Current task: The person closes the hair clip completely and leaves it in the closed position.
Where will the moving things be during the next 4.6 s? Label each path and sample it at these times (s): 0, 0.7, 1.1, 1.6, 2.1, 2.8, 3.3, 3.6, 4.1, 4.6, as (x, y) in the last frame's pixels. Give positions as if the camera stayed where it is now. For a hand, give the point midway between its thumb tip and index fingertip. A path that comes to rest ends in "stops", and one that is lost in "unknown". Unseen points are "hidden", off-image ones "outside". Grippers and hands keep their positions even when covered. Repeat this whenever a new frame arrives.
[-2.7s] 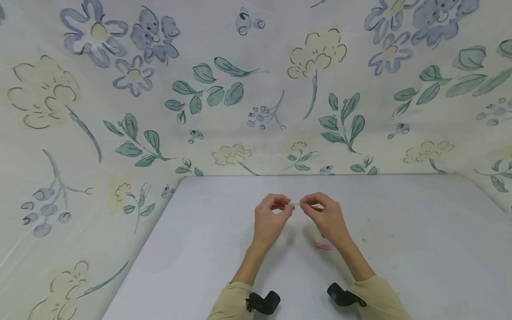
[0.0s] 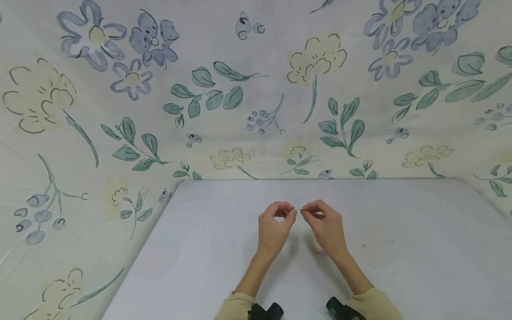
white snap hair clip: (298, 210) (297, 209) (297, 211) (295, 211) (290, 206) (286, 208) (284, 214) (285, 216) stops
left hand: (281, 209) (279, 209) (280, 210) (279, 211) (274, 207) (269, 208) (267, 213) (267, 216) stops
right hand: (289, 209) (288, 208) (287, 209) (285, 211) (281, 206) (276, 208) (277, 214) (276, 216) stops

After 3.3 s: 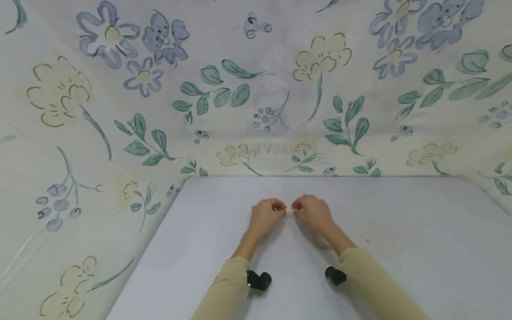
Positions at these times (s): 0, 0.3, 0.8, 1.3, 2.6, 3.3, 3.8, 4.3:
left hand: (272, 209) (272, 212) (272, 214) (272, 215) (272, 212) (276, 208) (288, 209) (303, 213)
right hand: (281, 210) (281, 212) (282, 213) (282, 214) (283, 208) (301, 203) (314, 209) (323, 216)

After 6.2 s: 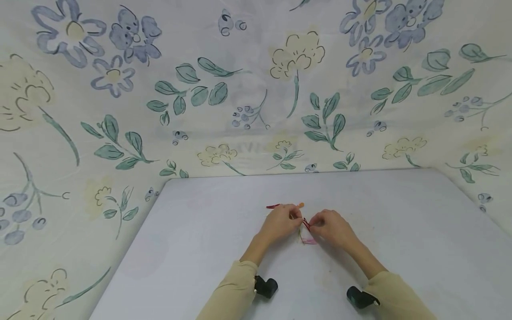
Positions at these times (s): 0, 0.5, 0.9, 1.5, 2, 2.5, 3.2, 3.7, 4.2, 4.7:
dark red snap hair clip: (307, 225) (300, 216) (294, 212) (289, 201) (286, 197) (286, 202) (287, 204) (288, 205) (288, 207) (288, 211)
left hand: (287, 218) (280, 212) (275, 209) (270, 202) (269, 199) (270, 202) (272, 204) (272, 206) (273, 208) (273, 211)
right hand: (298, 226) (291, 219) (286, 213) (282, 200) (279, 196) (277, 201) (277, 204) (278, 205) (277, 206) (278, 210)

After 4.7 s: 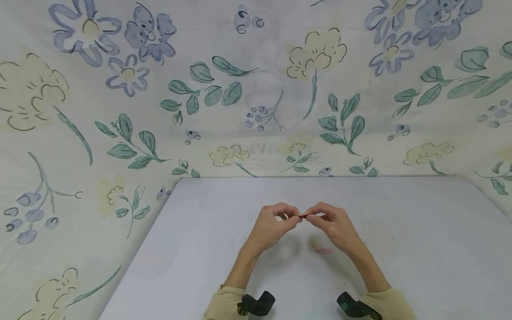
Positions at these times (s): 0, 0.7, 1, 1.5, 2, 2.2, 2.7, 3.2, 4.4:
dark red snap hair clip: (302, 217) (302, 212) (303, 212) (303, 211) (302, 210) (303, 208) (307, 209) (311, 211) (312, 219)
right hand: (292, 215) (294, 209) (292, 209) (291, 210) (291, 209) (291, 209) (298, 210) (301, 211) (302, 216)

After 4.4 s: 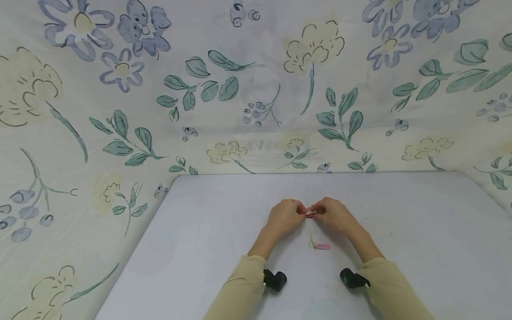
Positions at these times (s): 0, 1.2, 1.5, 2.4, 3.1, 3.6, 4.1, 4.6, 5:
left hand: (291, 213) (291, 214) (291, 217) (301, 235) (302, 242) (302, 242) (302, 240) stops
right hand: (300, 213) (301, 213) (305, 216) (313, 238) (315, 246) (313, 247) (314, 246) (314, 242) (313, 236)

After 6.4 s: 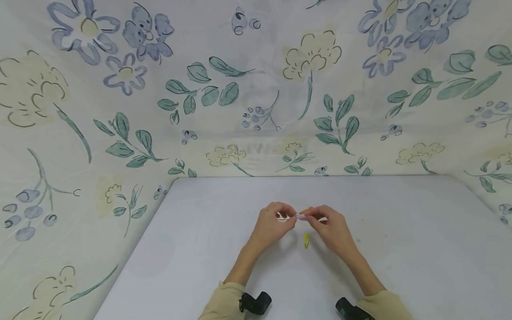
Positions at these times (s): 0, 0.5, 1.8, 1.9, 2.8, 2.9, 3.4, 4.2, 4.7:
pink snap hair clip: (301, 216) (296, 212) (298, 209) (298, 209) (298, 211) (298, 211) (297, 211) (294, 210) (290, 209)
left hand: (281, 215) (278, 210) (281, 208) (281, 209) (281, 212) (281, 212) (280, 212) (275, 210) (271, 209)
right hand: (293, 216) (288, 212) (288, 209) (289, 210) (289, 212) (289, 211) (288, 211) (284, 211) (281, 210)

